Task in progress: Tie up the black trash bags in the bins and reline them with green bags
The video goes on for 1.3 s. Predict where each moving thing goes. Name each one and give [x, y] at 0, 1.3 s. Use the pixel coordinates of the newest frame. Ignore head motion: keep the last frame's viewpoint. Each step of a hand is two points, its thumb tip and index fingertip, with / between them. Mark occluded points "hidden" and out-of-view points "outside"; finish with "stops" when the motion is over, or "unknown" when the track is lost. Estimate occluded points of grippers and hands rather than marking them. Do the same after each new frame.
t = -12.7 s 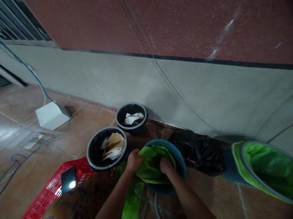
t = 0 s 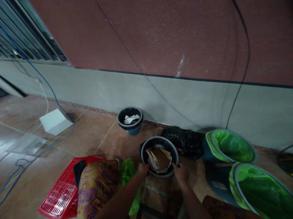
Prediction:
grey bin rim ring: [159, 156] [200, 157]
left hand: [148, 165]/[149, 168] [146, 152]/[141, 150]
right hand: [174, 163]/[175, 165] [190, 169]/[187, 172]

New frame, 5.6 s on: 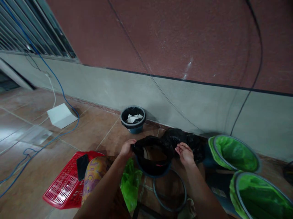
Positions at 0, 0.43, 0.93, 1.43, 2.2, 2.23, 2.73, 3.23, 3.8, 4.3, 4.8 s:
left hand: [136, 144]/[136, 143] [139, 153]/[141, 152] unknown
right hand: [177, 145]/[179, 145] [167, 143]/[168, 143] unknown

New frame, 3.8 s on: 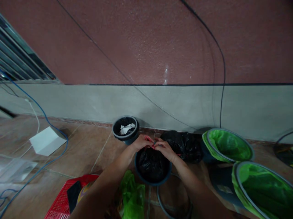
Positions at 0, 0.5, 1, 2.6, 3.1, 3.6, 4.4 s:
right hand: [154, 148]/[153, 149] [152, 148]/[152, 144] [154, 145]/[151, 144] [153, 146]/[150, 145] [153, 149]/[150, 148] [154, 146]/[152, 145] [168, 146]/[168, 148]

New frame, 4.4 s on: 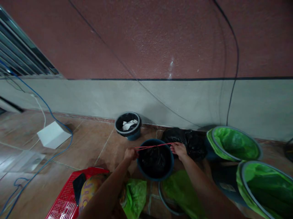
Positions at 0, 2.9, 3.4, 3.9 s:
black trash bag with red drawstring: [155, 160] [152, 155] [153, 158] [154, 158]
spare green bags: [134, 197] [135, 190] [141, 192] [141, 192]
left hand: [135, 150]/[137, 152] [146, 138]/[149, 145] [153, 137]/[153, 144] [154, 142]/[155, 142]
right hand: [171, 143]/[171, 144] [134, 179]/[135, 188] [160, 136]/[158, 138] [168, 147]/[169, 149]

